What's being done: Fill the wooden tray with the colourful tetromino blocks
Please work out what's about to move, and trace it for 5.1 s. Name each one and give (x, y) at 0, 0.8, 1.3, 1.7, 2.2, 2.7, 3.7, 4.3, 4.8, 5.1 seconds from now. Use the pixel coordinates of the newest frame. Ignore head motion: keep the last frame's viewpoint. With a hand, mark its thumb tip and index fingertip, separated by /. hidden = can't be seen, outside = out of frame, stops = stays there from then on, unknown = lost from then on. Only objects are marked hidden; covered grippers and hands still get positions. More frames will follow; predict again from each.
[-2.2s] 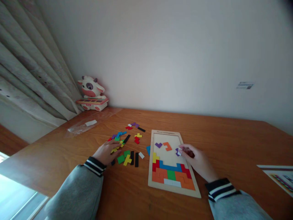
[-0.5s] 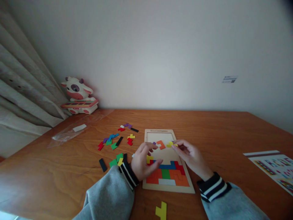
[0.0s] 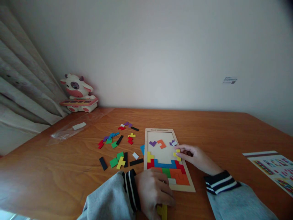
black bar block: (120, 140) (120, 140) (120, 140) (120, 140) (120, 140) (125, 139) (162, 158) (165, 163) stops
left hand: outside/(174, 208) (159, 163)/(162, 154) (155, 161)/(156, 150) (149, 153)/(150, 145) (122, 140)/(122, 136) (126, 140)/(128, 137) (157, 156)/(161, 152) (157, 158)/(161, 153) stops
right hand: (178, 153)/(174, 150) (177, 150)/(176, 150) (173, 158)/(173, 146) (174, 151)/(174, 146) (175, 149)/(174, 146) (176, 148)/(175, 145) (164, 157)/(163, 158) (168, 154)/(167, 162) (164, 163)/(165, 160) (164, 163)/(165, 160)

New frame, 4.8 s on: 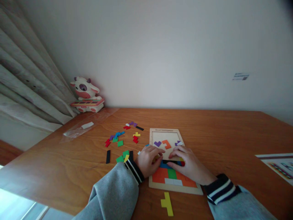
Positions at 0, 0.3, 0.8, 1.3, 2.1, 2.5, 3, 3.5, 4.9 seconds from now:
orange U-shaped block: (167, 144) (167, 144) (167, 144) (166, 145) (169, 146) (168, 146) (172, 148) stops
left hand: (161, 157)/(166, 154) (160, 157)/(166, 154) (157, 153)/(161, 147) (156, 152)/(162, 149) (157, 154)/(164, 150) (157, 155)/(165, 151) (157, 153)/(163, 151) (156, 152)/(162, 150) (157, 154)/(163, 153)
right hand: (169, 163)/(170, 159) (169, 162)/(170, 159) (174, 154)/(168, 148) (171, 157)/(166, 151) (174, 152)/(171, 147) (173, 154)/(166, 147) (174, 152)/(172, 146) (174, 152)/(172, 147) (182, 148)/(181, 144)

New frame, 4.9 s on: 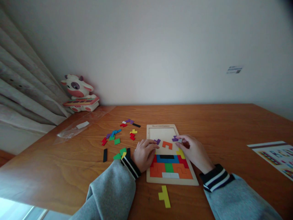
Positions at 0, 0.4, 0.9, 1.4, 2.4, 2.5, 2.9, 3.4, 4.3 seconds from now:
orange U-shaped block: (167, 145) (167, 145) (167, 145) (167, 145) (167, 145) (167, 144) (167, 143) (164, 139) (151, 142)
small white block: (180, 141) (181, 141) (180, 139) (163, 154) (153, 144) (152, 143) (149, 140) (147, 137) (147, 139)
left hand: (154, 150)/(160, 149) (154, 150)/(160, 149) (156, 151)/(160, 147) (164, 160)/(165, 158) (159, 153)/(162, 149) (158, 152)/(161, 148) (152, 142)/(150, 136) (150, 139)/(149, 135) (150, 140)/(147, 143)
right hand: (178, 142)/(177, 139) (180, 142)/(178, 139) (178, 141)/(177, 138) (165, 160)/(163, 152) (172, 147)/(170, 141) (170, 146)/(169, 141) (168, 145)/(167, 141) (164, 141)/(163, 140) (159, 148)/(156, 143)

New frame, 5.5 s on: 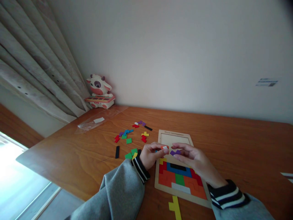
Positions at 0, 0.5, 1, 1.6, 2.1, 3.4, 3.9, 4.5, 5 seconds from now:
orange U-shaped block: (164, 149) (168, 152) (198, 144) (201, 149) (203, 153) stops
purple puzzle block: (175, 153) (176, 155) (205, 146) (203, 155) hidden hidden hidden hidden (211, 159)
small white block: (166, 149) (168, 151) (196, 141) (197, 148) stops
red puzzle block: (136, 126) (136, 126) hidden hidden (138, 131) (183, 151) (183, 161) (183, 161) (185, 162)
red puzzle block: (144, 139) (144, 139) (144, 139) (144, 139) (144, 139) (174, 157) (173, 159) stops
left hand: (169, 152)/(168, 150) (171, 156)/(171, 153) (141, 129)/(143, 125) (139, 133)/(141, 131) (140, 129)/(140, 128) (175, 156)/(175, 156) (167, 158)/(176, 157) (169, 159)/(175, 159) (169, 156)/(174, 156)
right hand: (175, 156)/(171, 147) (171, 158)/(167, 154) (199, 145)/(198, 145) (202, 150)/(201, 151) (167, 143)/(167, 143) (184, 153)/(181, 152) (182, 159)/(181, 158) (183, 157)/(181, 158) (204, 146)/(203, 145)

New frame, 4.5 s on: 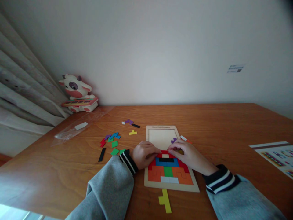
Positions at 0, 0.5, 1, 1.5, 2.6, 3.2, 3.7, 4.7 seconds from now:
small white block: (184, 138) (184, 138) (183, 139) (177, 141) hidden hidden (165, 156) (165, 156)
right hand: (169, 150)/(168, 151) (188, 135)/(187, 134) (184, 138)/(184, 138) (179, 141)/(177, 142) (167, 152)/(166, 152) (167, 152)/(165, 152) (177, 142)/(175, 141) (186, 141)/(185, 138)

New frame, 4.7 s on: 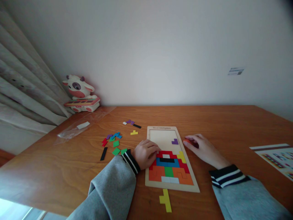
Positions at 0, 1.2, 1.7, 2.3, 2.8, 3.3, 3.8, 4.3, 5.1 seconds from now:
orange U-shaped block: (189, 141) (196, 148) (198, 147) (171, 152) (168, 147) (180, 136) (187, 139) (185, 141) (185, 140)
blue puzzle block: hidden hidden hidden (146, 145) (146, 145) (146, 145) (146, 145) (145, 146) (131, 139)
left hand: (156, 153)/(161, 152) (157, 153)/(161, 153) (156, 153)/(162, 153) (169, 157)/(167, 151) (165, 150)/(164, 150) (150, 137)/(148, 133) (143, 137)/(142, 130) (144, 141)/(140, 134) (123, 137)/(121, 134)
right hand: (186, 142)/(186, 139) (188, 139)/(189, 139) (190, 138)/(192, 138) (169, 145)/(170, 146) (169, 147)/(168, 145) (182, 138)/(181, 135) (189, 139)/(188, 136) (187, 140)/(186, 137) (187, 141)/(186, 138)

